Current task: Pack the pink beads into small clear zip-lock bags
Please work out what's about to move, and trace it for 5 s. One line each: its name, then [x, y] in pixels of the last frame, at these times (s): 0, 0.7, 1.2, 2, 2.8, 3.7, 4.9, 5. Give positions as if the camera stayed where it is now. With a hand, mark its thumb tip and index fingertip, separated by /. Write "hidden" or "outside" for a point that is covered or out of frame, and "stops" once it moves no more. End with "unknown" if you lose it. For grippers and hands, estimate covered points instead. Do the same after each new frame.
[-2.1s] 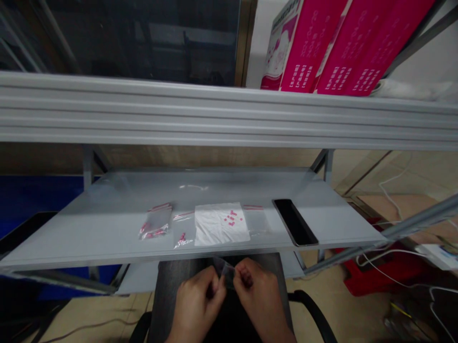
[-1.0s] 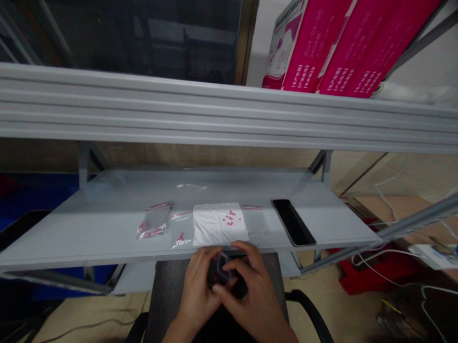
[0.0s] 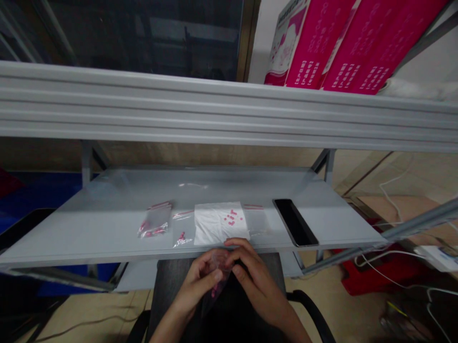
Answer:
small clear zip-lock bag: [215, 278] [211, 209] [216, 209] [218, 206] [229, 256] [235, 256] [238, 261] [236, 263]
left hand: [222, 273]/[230, 257] [214, 217]/[219, 204] [216, 215]/[222, 205] [216, 211]/[223, 200] [227, 247]/[227, 239] [221, 249]/[224, 239] [228, 249]/[230, 258] [222, 248]/[227, 259]
right hand: [235, 266]/[226, 270] [235, 208]/[229, 203] [236, 208]/[228, 205] [235, 208]/[227, 204] [238, 242]/[233, 246] [252, 246]/[247, 253] [251, 252]/[247, 260] [249, 253]/[245, 258]

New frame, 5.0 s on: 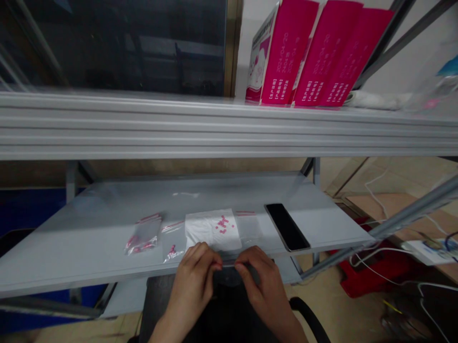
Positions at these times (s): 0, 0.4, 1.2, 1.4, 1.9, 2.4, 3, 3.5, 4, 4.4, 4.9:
small clear zip-lock bag: [228, 274] [230, 276] [250, 227] stops
small clear zip-lock bag: [173, 241] [173, 241] [173, 241] [173, 241] [173, 237] [168, 252] [194, 286] [199, 304] [206, 290] stops
left hand: [213, 260]/[219, 271] [219, 265]/[227, 275] [199, 256]/[201, 249] [192, 258]/[194, 254] [178, 260]/[179, 248] [157, 279]/[165, 274] [173, 307]/[184, 297] [209, 300]/[204, 323] [211, 300]/[207, 322] [208, 303]/[208, 324] [193, 302]/[190, 314]
right hand: [240, 262]/[237, 268] [236, 262]/[235, 274] [262, 216]/[254, 213] [258, 214]/[251, 206] [213, 244]/[196, 235] [190, 268]/[185, 271] [215, 285]/[222, 295] [200, 326]/[216, 323] [201, 307]/[212, 316] [207, 309]/[211, 316] [219, 298]/[221, 305]

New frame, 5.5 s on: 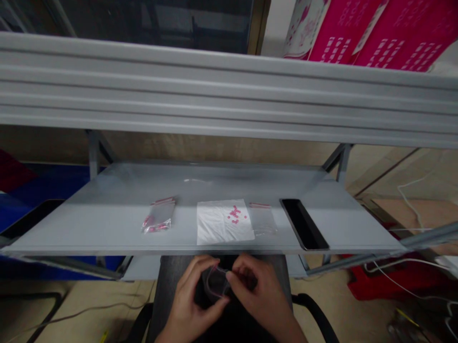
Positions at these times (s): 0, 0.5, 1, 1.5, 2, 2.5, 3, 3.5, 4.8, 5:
small clear zip-lock bag: [216, 283] [218, 297] [207, 254] [218, 208] [219, 208] [221, 208] [221, 208] [233, 249] [240, 271] [242, 269]
left hand: [222, 292]/[218, 265] [216, 297]/[229, 272] [210, 260]/[213, 240] [220, 215]/[226, 203] [219, 215]/[226, 203] [218, 214]/[225, 204] [219, 212]/[225, 201] [233, 250]/[228, 226] [233, 264]/[238, 269] [233, 260]/[238, 263]
right hand: [234, 273]/[233, 282] [234, 285]/[224, 297] [245, 255]/[234, 251] [243, 209]/[237, 203] [241, 214]/[234, 207] [241, 217]/[233, 208] [240, 220]/[234, 211] [239, 241]/[238, 243] [244, 254]/[243, 267] [250, 254]/[247, 263]

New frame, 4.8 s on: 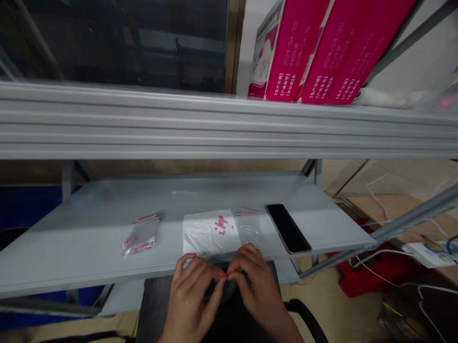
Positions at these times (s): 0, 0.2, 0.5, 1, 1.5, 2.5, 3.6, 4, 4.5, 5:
small clear zip-lock bag: [226, 285] [229, 282] [236, 276] [251, 225] stops
small clear zip-lock bag: [141, 235] [141, 235] [141, 235] [141, 235] [141, 235] [179, 253] [192, 284] [188, 291] [190, 298] [190, 292]
left hand: [220, 278]/[224, 283] [220, 275]/[225, 277] [225, 268]/[229, 273] [218, 272]/[226, 259] [182, 267]/[188, 257] [155, 284]/[167, 273] [194, 293]/[193, 318] [174, 295]/[170, 322] [208, 315]/[199, 276] [214, 308]/[201, 271]
right hand: [230, 267]/[230, 280] [237, 266]/[234, 276] [249, 260]/[245, 271] [257, 208]/[253, 207] [234, 214]/[225, 214] [198, 252]/[203, 261] [188, 287]/[195, 309] [199, 291]/[209, 308] [210, 297]/[215, 308] [207, 281]/[207, 293]

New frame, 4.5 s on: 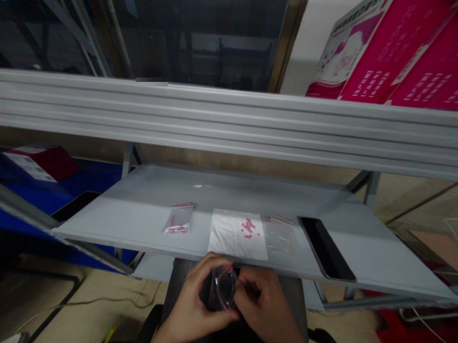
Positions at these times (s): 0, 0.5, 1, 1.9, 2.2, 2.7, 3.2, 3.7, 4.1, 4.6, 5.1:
small clear zip-lock bag: [224, 287] [223, 282] [225, 276] [225, 226] [226, 224] [227, 222] [235, 243] [233, 287] [237, 290] [236, 276] [232, 279]
left hand: [238, 309]/[232, 269] [244, 305]/[232, 265] [243, 298]/[239, 263] [229, 235]/[230, 219] [228, 233]/[230, 217] [227, 231]/[229, 215] [237, 260]/[232, 229] [228, 258]/[222, 270] [224, 261]/[218, 274] [226, 261]/[223, 276] [227, 264]/[223, 280]
right hand: [239, 293]/[244, 305] [236, 276]/[235, 288] [229, 270]/[239, 279] [249, 238]/[247, 247] [246, 241]/[243, 248] [241, 247]/[234, 243] [238, 249]/[236, 254] [239, 265]/[240, 281] [243, 263]/[245, 282] [236, 277]/[236, 254] [242, 263]/[234, 273]

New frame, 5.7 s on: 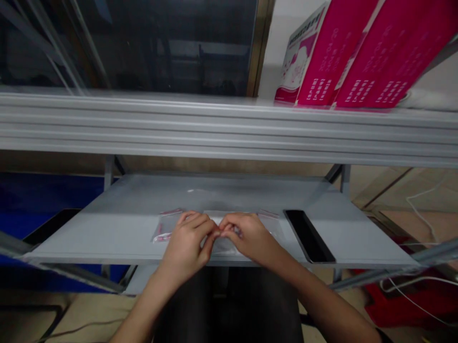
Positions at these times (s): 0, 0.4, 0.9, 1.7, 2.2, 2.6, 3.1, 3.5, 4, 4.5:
small clear zip-lock bag: [223, 241] [227, 199] [221, 200] [226, 201] stops
small clear zip-lock bag: [166, 227] [166, 227] [166, 227] [203, 243] [230, 278] [230, 289] [232, 285] [228, 283] [232, 282] [231, 277]
left hand: [215, 229]/[216, 237] [223, 198]/[224, 194] [200, 205]/[200, 199] [184, 259]/[197, 254] [205, 278]/[211, 272] [228, 283]/[225, 307] [238, 310]/[228, 270] [239, 300]/[232, 269] [245, 307]/[237, 264] [240, 293]/[234, 262]
right hand: [223, 233]/[219, 233] [233, 195]/[236, 197] [230, 198]/[229, 195] [207, 241]/[208, 234] [224, 283]/[228, 288] [224, 297]/[231, 302] [238, 292]/[239, 299] [246, 284]/[248, 290] [244, 283]/[246, 287] [238, 276]/[244, 283]

